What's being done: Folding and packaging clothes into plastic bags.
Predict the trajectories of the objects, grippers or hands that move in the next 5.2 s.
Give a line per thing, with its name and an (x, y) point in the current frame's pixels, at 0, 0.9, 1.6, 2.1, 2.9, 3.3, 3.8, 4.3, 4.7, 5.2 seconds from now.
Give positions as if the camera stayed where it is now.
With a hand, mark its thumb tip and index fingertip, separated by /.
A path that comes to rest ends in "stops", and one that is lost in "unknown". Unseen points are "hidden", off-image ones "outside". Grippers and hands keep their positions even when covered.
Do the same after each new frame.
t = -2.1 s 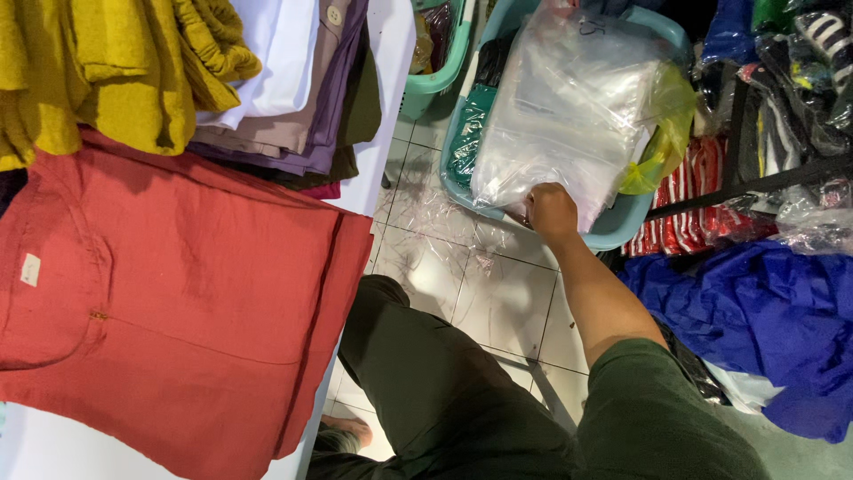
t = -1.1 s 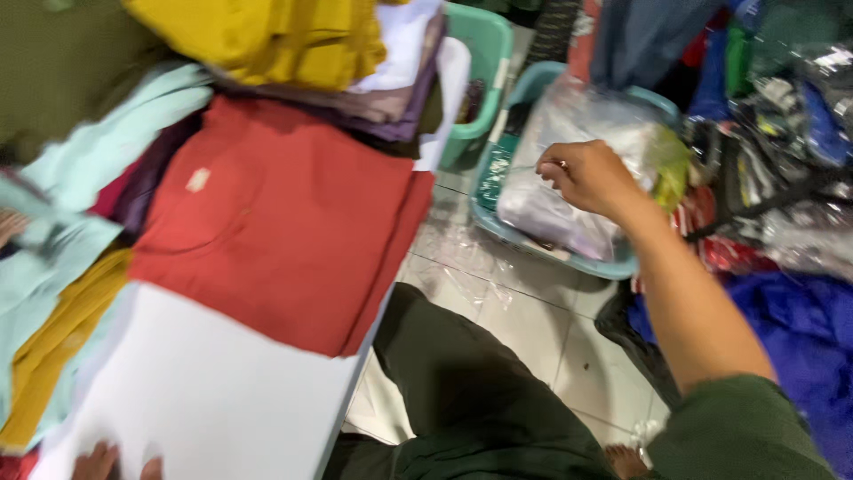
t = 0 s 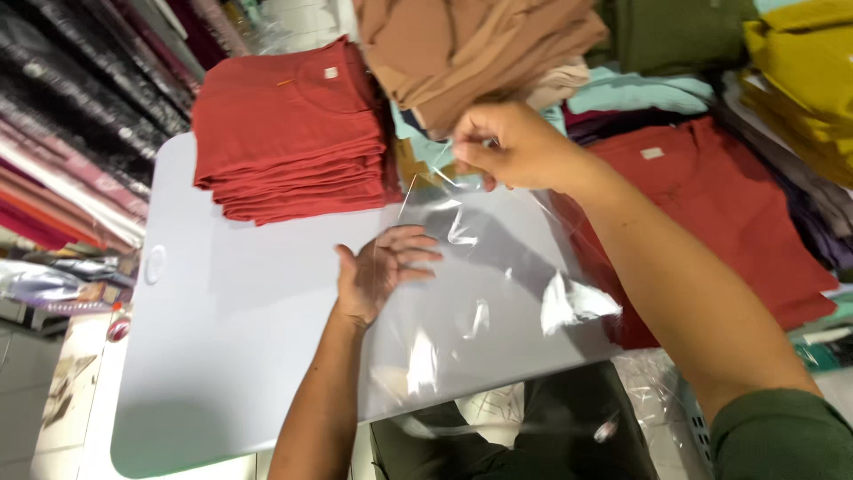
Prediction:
clear plastic bag: (486, 307) (409, 306) (391, 319) stops
folded red shirt: (283, 107) (283, 107) (283, 107) (283, 107) (262, 95) (375, 219) (432, 286) (436, 285) (427, 275) (432, 275)
left hand: (326, 246)/(423, 228) (340, 258)/(307, 227) (337, 268)/(316, 245) (325, 259)/(307, 249) (324, 252)/(305, 242) (283, 252)/(291, 240) (300, 254)/(299, 243) (370, 290)/(351, 311) (358, 284)/(343, 301) (366, 293)/(346, 295)
right hand: (459, 154)/(460, 153) (403, 268)/(406, 221) (366, 224)/(372, 208) (220, 177)/(209, 135) (279, 88)/(268, 80) (446, 219)/(426, 227) (550, 313)/(498, 307) (477, 245)/(494, 226) (465, 239)/(487, 233) (469, 252)/(485, 248)

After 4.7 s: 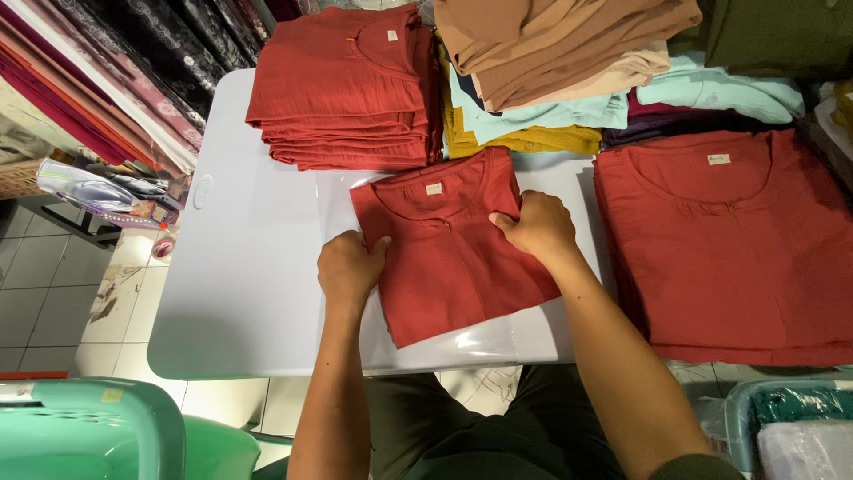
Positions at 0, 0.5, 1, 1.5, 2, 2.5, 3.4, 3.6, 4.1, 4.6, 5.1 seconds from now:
clear plastic bag: (416, 280) (416, 280) (416, 280) (416, 280) (355, 268) (325, 255) (295, 254) (299, 252) (274, 250) (286, 245) (295, 251)
folded red shirt: (453, 247) (458, 247) (462, 237) (468, 231) (440, 217) (471, 221) (465, 223) (451, 237) (442, 262) (459, 252) (451, 263)
left hand: (384, 244)/(368, 258) (391, 254)/(371, 252) (448, 218)/(431, 220) (420, 225)/(416, 222) (365, 260)/(334, 222) (392, 366)/(381, 335) (359, 284)/(355, 257) (380, 283)/(364, 250) (323, 256)/(323, 227) (371, 294)/(368, 239) (380, 321)/(375, 251)
right hand: (498, 218)/(521, 216) (499, 231)/(516, 230) (465, 213)/(480, 202) (478, 246)/(487, 209) (461, 230)/(454, 190) (503, 235)/(494, 200) (513, 243)/(495, 213) (493, 254)/(471, 225) (487, 274)/(450, 264) (521, 243)/(481, 241) (503, 256)/(465, 258)

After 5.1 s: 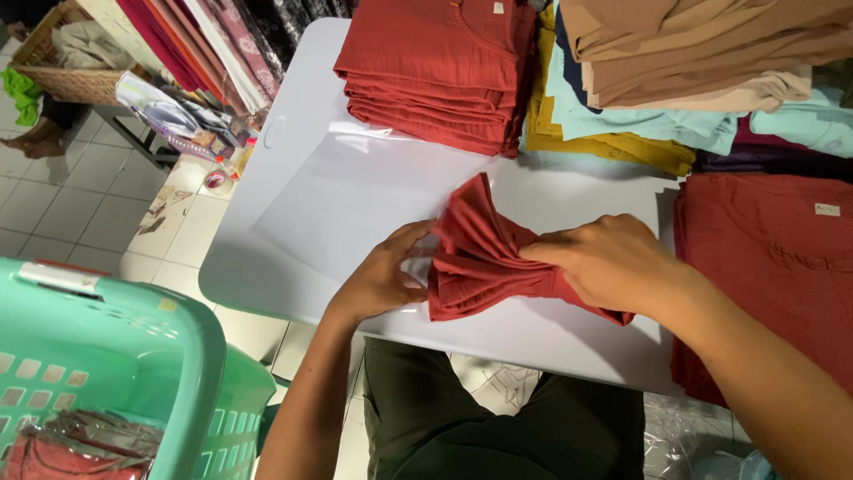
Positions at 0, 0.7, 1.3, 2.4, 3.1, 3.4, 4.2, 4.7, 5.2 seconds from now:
clear plastic bag: (357, 211) (347, 199) (379, 171) (447, 184) (430, 196) (436, 203) (435, 208) (441, 200) (448, 189)
folded red shirt: (509, 257) (520, 234) (477, 216) (457, 197) (453, 219) (449, 214) (453, 216) (458, 211) (471, 208)
left hand: (431, 299)/(441, 228) (383, 249)/(424, 194) (399, 263)/(442, 197) (441, 240)/(395, 208) (406, 229)/(360, 205) (421, 250)/(383, 209) (395, 226)/(368, 203) (466, 272)/(469, 251) (446, 256)/(455, 251)
right hand: (571, 263)/(530, 256) (543, 227)/(515, 205) (514, 235)/(494, 205) (494, 250)/(487, 202) (487, 269)/(474, 215) (483, 235)/(478, 194) (485, 255)/(475, 201) (491, 245)/(478, 197) (511, 242)/(494, 200)

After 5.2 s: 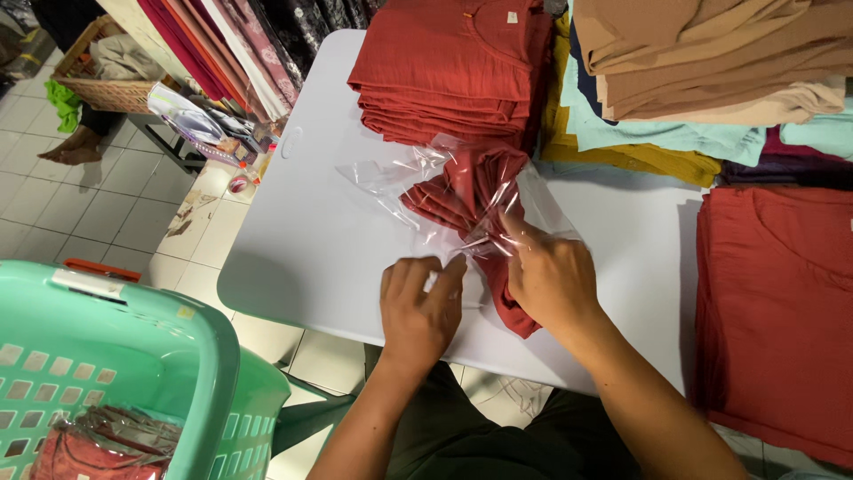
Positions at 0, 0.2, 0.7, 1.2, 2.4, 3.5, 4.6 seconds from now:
clear plastic bag: (453, 203) (441, 204) (450, 218) (451, 218) (467, 245) (465, 245) (466, 238)
folded red shirt: (480, 220) (456, 216) (466, 220) (457, 238) (472, 267) (469, 265) (469, 260)
left hand: (452, 269)/(461, 264) (500, 283)/(505, 283) (445, 319)/(448, 322) (458, 311)/(459, 310) (377, 215)/(376, 213) (383, 196)/(369, 193) (385, 194)/(377, 191)
right hand: (520, 255)/(502, 212) (494, 268)/(480, 251) (503, 245)/(487, 201) (503, 240)/(496, 204) (432, 267)/(439, 211) (457, 230)/(488, 191) (472, 304)/(506, 240)

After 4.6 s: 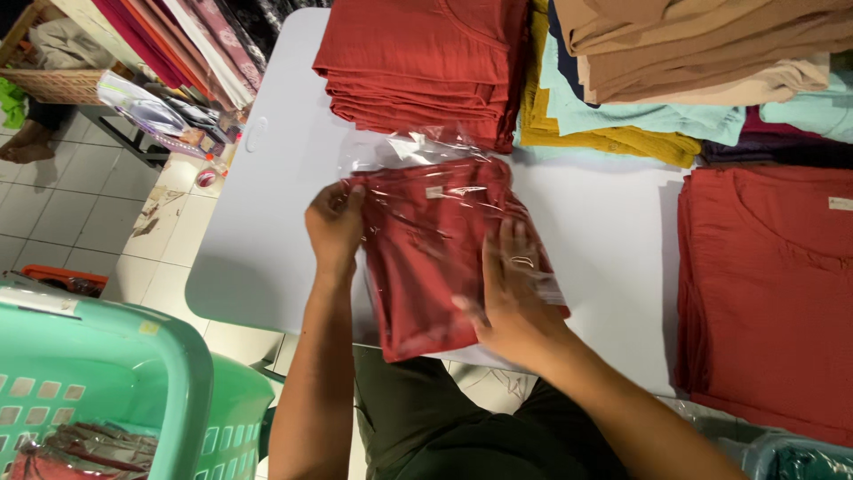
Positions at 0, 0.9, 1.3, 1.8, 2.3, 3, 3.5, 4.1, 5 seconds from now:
clear plastic bag: (446, 233) (447, 228) (403, 224) (369, 244) (369, 241) (359, 231) (363, 227) (374, 224) (375, 232)
folded red shirt: (450, 256) (448, 248) (408, 249) (373, 261) (373, 259) (362, 245) (365, 240) (376, 238) (380, 245)
left hand: (359, 190)/(350, 187) (532, 283)/(525, 240) (473, 238)/(443, 194) (447, 236)/(436, 193) (454, 218)/(430, 180) (420, 207)/(410, 159) (428, 205)/(407, 162) (447, 216)/(437, 163) (328, 327)/(326, 311)
right hand: (456, 302)/(488, 234) (537, 266)/(540, 240) (490, 252)/(493, 228) (473, 254)/(457, 231) (480, 256)/(466, 230) (468, 276)/(452, 242) (470, 281)/(454, 248) (480, 273)/(463, 245) (492, 280)/(465, 250)

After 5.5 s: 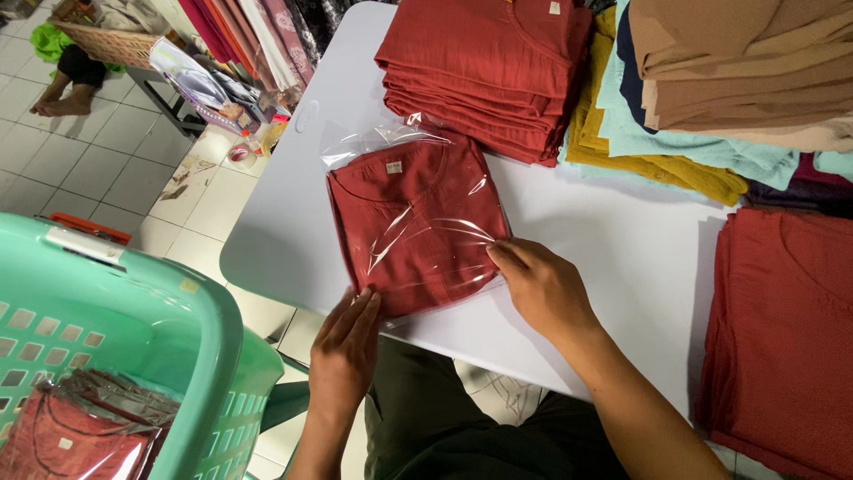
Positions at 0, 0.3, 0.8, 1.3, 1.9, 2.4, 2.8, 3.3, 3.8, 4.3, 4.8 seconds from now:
clear plastic bag: (413, 217) (411, 220) (406, 236) (385, 208) (381, 225) (391, 236) (399, 237) (398, 239) (405, 238) (401, 233) (382, 210)
folded red shirt: (417, 224) (414, 226) (410, 244) (388, 216) (383, 230) (392, 237) (400, 237) (399, 238) (406, 236) (402, 233) (382, 209)
left hand: (375, 316)/(377, 295) (364, 305)/(361, 300) (389, 340)/(366, 298) (345, 301)/(356, 275) (339, 332)/(349, 306) (382, 345)/(355, 291) (384, 121)/(378, 120) (347, 112)/(343, 110) (292, 196)/(288, 213) (352, 281)/(305, 270) (379, 325)/(330, 274)
right hand: (514, 262)/(492, 249) (505, 263)/(488, 260) (501, 285)/(504, 229) (472, 251)/(478, 215) (484, 251)/(479, 235) (520, 272)/(490, 234) (467, 228)/(471, 209) (481, 216)/(484, 201) (490, 225)/(492, 216) (491, 232)/(492, 217) (476, 251)/(481, 193)

